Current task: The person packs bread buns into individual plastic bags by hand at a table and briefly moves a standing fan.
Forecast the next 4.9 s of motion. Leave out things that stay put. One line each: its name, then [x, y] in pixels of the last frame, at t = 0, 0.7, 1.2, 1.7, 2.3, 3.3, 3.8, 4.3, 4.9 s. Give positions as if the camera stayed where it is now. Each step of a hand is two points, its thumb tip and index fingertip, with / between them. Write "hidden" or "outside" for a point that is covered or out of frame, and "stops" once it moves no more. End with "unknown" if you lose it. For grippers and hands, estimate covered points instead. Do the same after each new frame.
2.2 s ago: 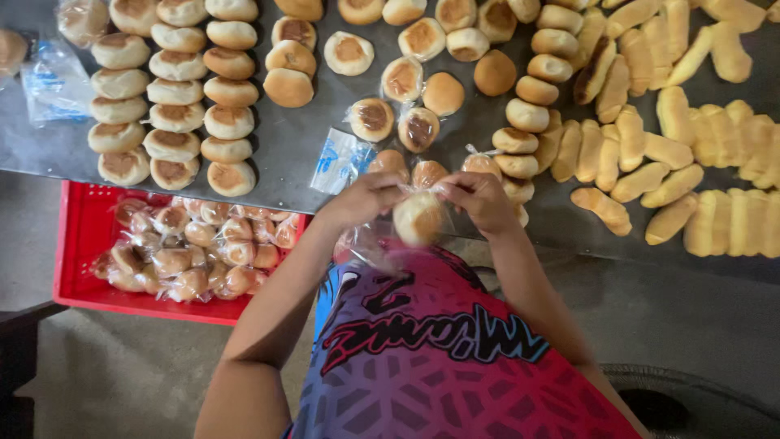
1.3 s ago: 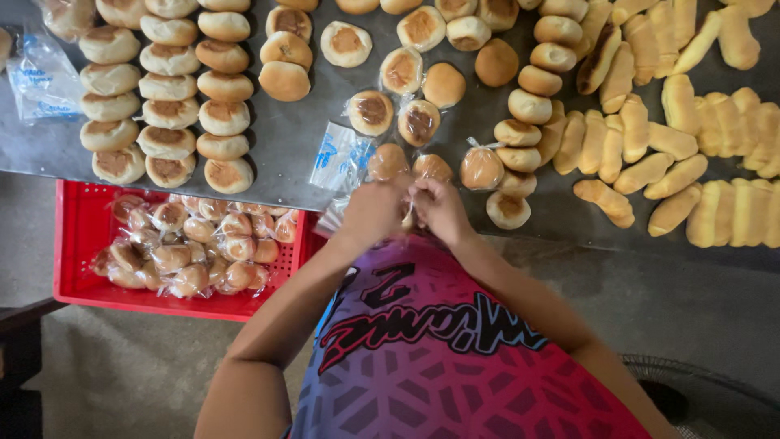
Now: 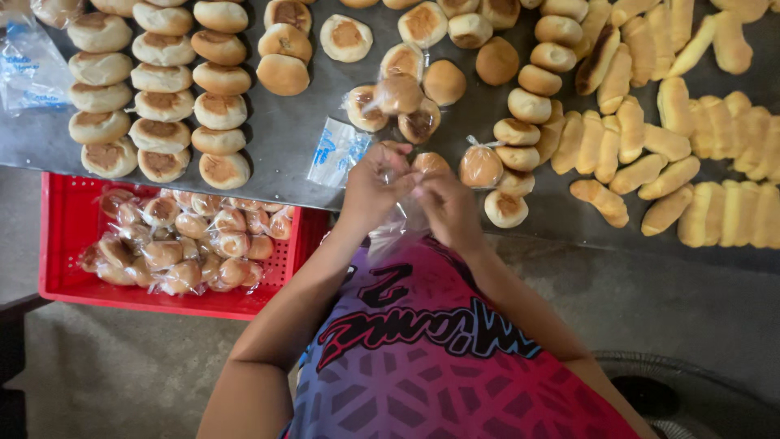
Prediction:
round golden bun: [444, 82] [444, 82] [444, 82] [444, 82] [441, 83] [433, 183] [431, 176] [420, 219] [411, 208]
bunch of clear plastic bags: [396, 226] [427, 196] [425, 211] [419, 195] [375, 167] [407, 212] [399, 218] [389, 225] hidden
left hand: [421, 174]/[406, 165] [431, 176]/[410, 176] [428, 192]/[417, 171] [424, 200]/[423, 181] [353, 180]/[355, 142] [418, 203]/[422, 159] [422, 195]/[406, 182] [404, 182]/[410, 186] [406, 198]/[419, 175]
right hand: [421, 192]/[420, 192] [447, 174]/[438, 179] [447, 178]/[446, 180] [428, 189]/[423, 179] [429, 113]/[441, 97] [430, 216]/[452, 209] [448, 175]/[448, 171] [453, 190]/[442, 194] [417, 189]/[414, 186]

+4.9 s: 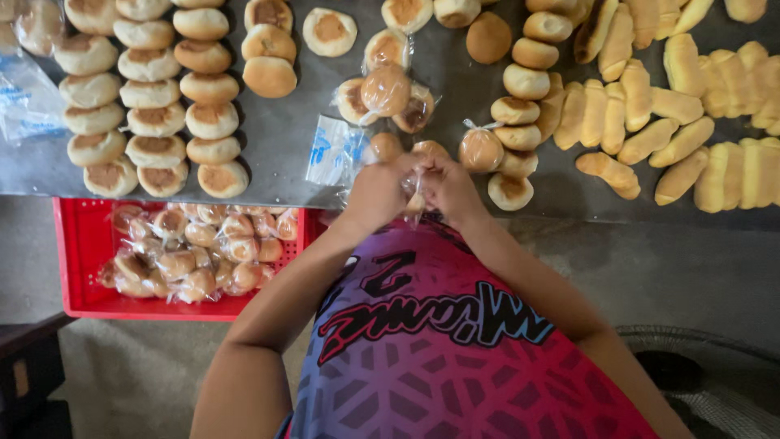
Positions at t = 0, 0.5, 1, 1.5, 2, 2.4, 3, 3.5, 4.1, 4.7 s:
round golden bun: [416, 195] [414, 222] [441, 135] [449, 104] stops
round pale-sided bun: [456, 11] [456, 11] [456, 11] [456, 11] [456, 11] [456, 11] [456, 11] [456, 11] [456, 11] outside
bunch of clear plastic bags: hidden hidden [397, 216] [416, 194] [419, 195] [424, 195] [399, 208] [407, 204] [391, 147] [380, 157]
left hand: [409, 186]/[420, 161] [416, 200]/[410, 190] [393, 176]/[368, 170] [420, 151]/[409, 139] [423, 152]/[400, 129] [410, 164]/[390, 161] [382, 145]/[353, 145] [426, 190]/[427, 181] [385, 168]/[380, 153] [368, 176]/[363, 129]
right hand: [420, 176]/[417, 174] [407, 185]/[404, 192] [404, 193]/[402, 180] [426, 180]/[420, 173] [434, 169]/[435, 173] [465, 144]/[451, 153] [480, 146]/[474, 147] [459, 156]/[464, 144] [412, 154]/[408, 137] [466, 15]/outside

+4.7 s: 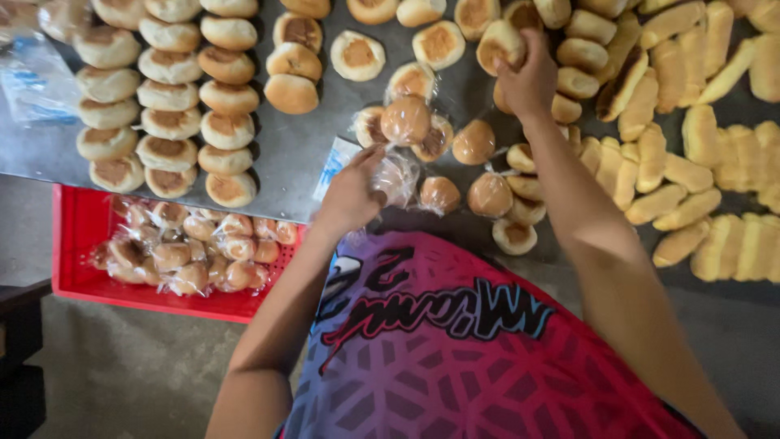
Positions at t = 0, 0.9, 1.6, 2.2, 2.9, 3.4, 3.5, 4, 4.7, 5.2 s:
round pale-sided bun: [500, 48] [424, 236] [445, 185] [402, 268] [413, 265] [415, 148] [422, 148] stops
bunch of clear plastic bags: [392, 179] [385, 226] [364, 250] [366, 261] [331, 253] [376, 230] [386, 218] [407, 233] [395, 189] [355, 157]
left hand: [378, 196]/[380, 151] [407, 229]/[406, 210] [410, 213]/[413, 213] [406, 240]/[422, 217] [417, 243]/[415, 230] [359, 166]/[374, 178] [355, 162]/[370, 176] [411, 222]/[411, 195] [371, 172]/[363, 169] [339, 178]/[339, 141]
right hand: [492, 59]/[514, 29] [432, 221]/[446, 222] [448, 222]/[443, 225] [407, 231]/[408, 228] [416, 217]/[417, 225] [376, 232]/[382, 209] [405, 201]/[400, 198] [432, 219]/[435, 215] [417, 201]/[422, 183] [472, 66]/[488, 18]

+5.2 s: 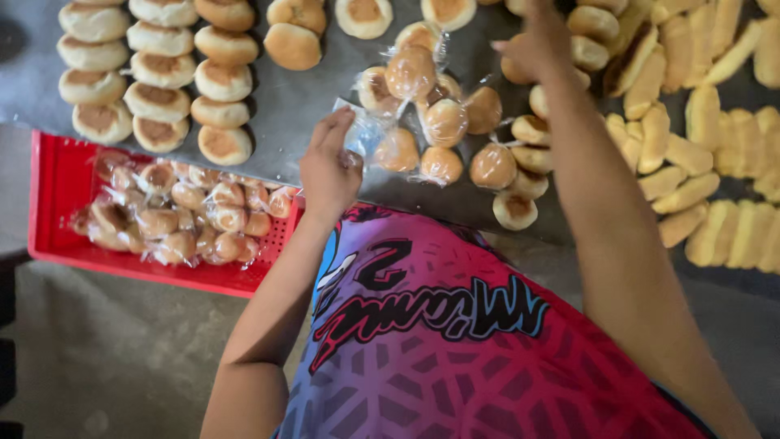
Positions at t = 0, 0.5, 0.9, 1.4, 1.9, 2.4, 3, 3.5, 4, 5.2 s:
round brown bun: [517, 63] [487, 66] [416, 189] [365, 231] [366, 217] [407, 186] [397, 258] [413, 161] [380, 237] [380, 134]
bunch of clear plastic bags: [366, 137] [402, 156] [372, 217] [349, 182] [374, 159] [380, 201] [330, 246] [328, 236] [336, 246] [344, 230]
left hand: [348, 159]/[350, 119] [387, 168]/[392, 132] [401, 187]/[420, 146] [344, 192]/[352, 158] [358, 171]/[365, 124] [389, 202]/[404, 143] [374, 242]/[396, 197] [384, 193]/[389, 187] [384, 213]/[391, 192] [327, 160]/[344, 172]
right hand: [493, 44]/outside [488, 59]/[515, 40] [411, 192]/[420, 163] [380, 225]/[396, 204] [365, 241]/[376, 218] [403, 211]/[421, 189] [405, 218]/[417, 207] [428, 202]/[422, 200] [384, 207]/[387, 204] [348, 227]/[352, 192]

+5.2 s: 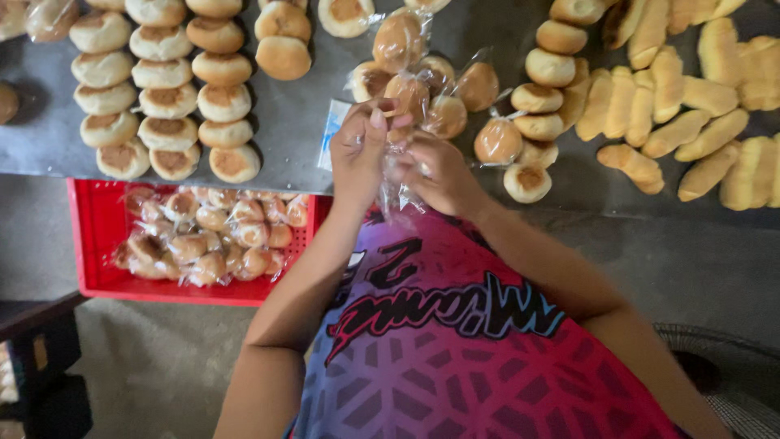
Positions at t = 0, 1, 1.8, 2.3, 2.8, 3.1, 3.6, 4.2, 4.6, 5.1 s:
pale bun with toasted centre: [427, 2] [427, 2] outside [449, 90] [459, 157] [465, 173] [477, 144] [435, 199] [445, 181] [448, 204]
bunch of clear plastic bags: [400, 189] [446, 162] [381, 113] [413, 165] [413, 176] [413, 182] [413, 194] [396, 212] [367, 210] [395, 197]
left hand: [378, 117]/[394, 129] [453, 157]/[432, 156] [366, 128]/[366, 91] [428, 126]/[432, 88] [432, 152]/[435, 108] [441, 180]/[450, 163] [451, 148]/[457, 156] [444, 183]/[458, 157] [439, 173]/[450, 159] [459, 172]/[458, 164]
right hand: [402, 187]/[402, 153] [458, 153]/[457, 143] outside [457, 126]/[476, 89] [467, 152]/[485, 152] [462, 134]/[465, 128] [489, 151]/[482, 154] [432, 165]/[436, 157] [457, 152]/[456, 154] [460, 170]/[446, 171]

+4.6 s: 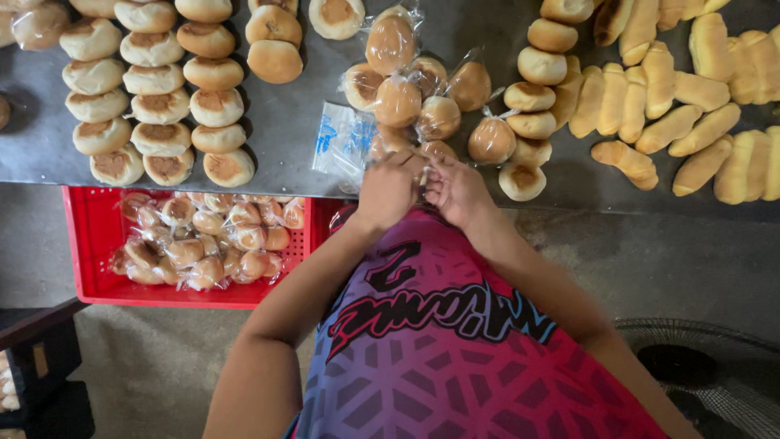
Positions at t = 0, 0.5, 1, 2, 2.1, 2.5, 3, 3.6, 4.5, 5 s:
pale bun with toasted centre: [422, 187] [423, 211] [452, 45] outside stops
round light golden bun: hidden hidden hidden hidden hidden outside outside [416, 125] [409, 65] [430, 177]
bunch of clear plastic bags: [344, 219] [369, 206] [399, 191] [424, 146] [410, 131] [332, 120] [344, 122] [389, 116] [384, 157] [382, 182]
left hand: [415, 179]/[425, 165] [431, 179]/[430, 171] [375, 122]/[396, 137] [401, 136]/[387, 135] [381, 129]/[373, 133] [311, 144]/[302, 105] [336, 149]/[329, 99] [402, 152]/[415, 92] [403, 131]/[394, 132] [390, 139]/[398, 152]
right hand: [434, 156]/[434, 158] [437, 175]/[422, 176] [400, 190]/[405, 181] [458, 143]/[459, 139] [437, 149]/[440, 132] [385, 2]/outside outside [412, 150]/[420, 117] [449, 113]/[444, 104] [447, 135]/[437, 135]

